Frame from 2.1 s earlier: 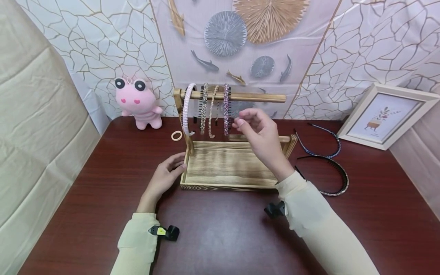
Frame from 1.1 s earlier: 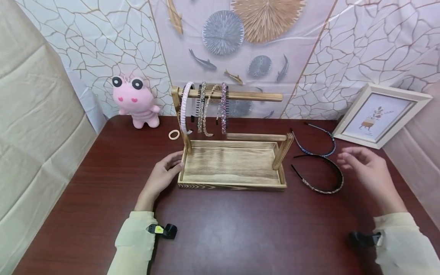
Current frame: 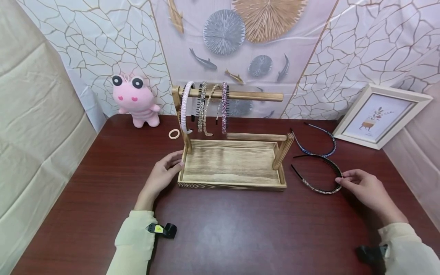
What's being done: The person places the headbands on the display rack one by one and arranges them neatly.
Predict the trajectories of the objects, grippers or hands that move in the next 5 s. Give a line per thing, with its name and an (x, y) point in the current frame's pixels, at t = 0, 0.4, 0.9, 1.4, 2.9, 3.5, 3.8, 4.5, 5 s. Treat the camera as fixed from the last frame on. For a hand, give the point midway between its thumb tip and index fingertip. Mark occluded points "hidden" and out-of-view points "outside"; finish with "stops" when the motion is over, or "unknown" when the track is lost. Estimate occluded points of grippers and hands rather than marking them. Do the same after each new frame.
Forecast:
black headband with silver rhinestones: (340, 182) (345, 185) (342, 184) (346, 186) (347, 176) (347, 167) (345, 161) (340, 152) (336, 138)
right hand: (341, 177) (344, 174) (342, 173) (344, 171) (350, 168) (349, 165) (348, 161) (345, 152) (344, 139)

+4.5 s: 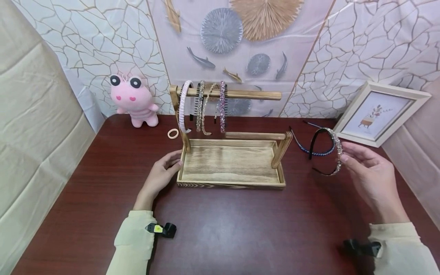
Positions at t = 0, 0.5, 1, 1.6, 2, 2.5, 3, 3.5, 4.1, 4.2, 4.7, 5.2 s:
black headband with silver rhinestones: (339, 150) (335, 136) (329, 119) (296, 100) (270, 102) (249, 102) (236, 105) stops
right hand: (344, 151) (343, 137) (336, 116) (304, 99) (278, 101) (257, 101) (246, 103) (247, 107) (250, 108) (253, 107) (297, 109) (327, 125)

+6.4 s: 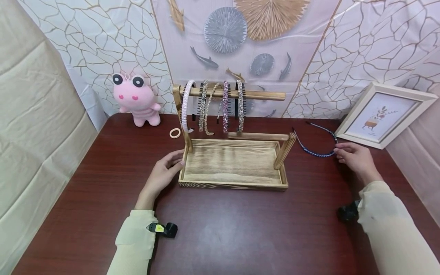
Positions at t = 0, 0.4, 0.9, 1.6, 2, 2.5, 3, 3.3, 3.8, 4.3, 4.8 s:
blue beaded headband: (336, 146) (334, 145) (334, 147) (329, 150) (327, 149) (332, 144) (341, 133) (345, 126) (347, 119) (340, 119) (332, 111)
right hand: (336, 148) (335, 149) (333, 151) (335, 148) (335, 146) (339, 144) (344, 138) (344, 134) (345, 126) (340, 119) (330, 110)

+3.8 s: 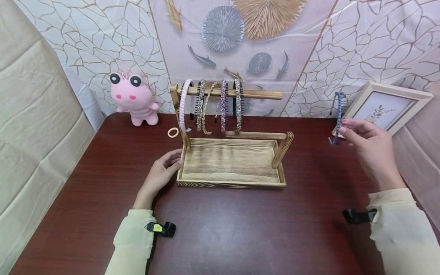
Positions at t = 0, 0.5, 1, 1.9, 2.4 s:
blue beaded headband: (340, 117) (333, 117) (323, 108) (283, 92) (267, 98)
right hand: (342, 125) (337, 118) (328, 109) (290, 94) (275, 98)

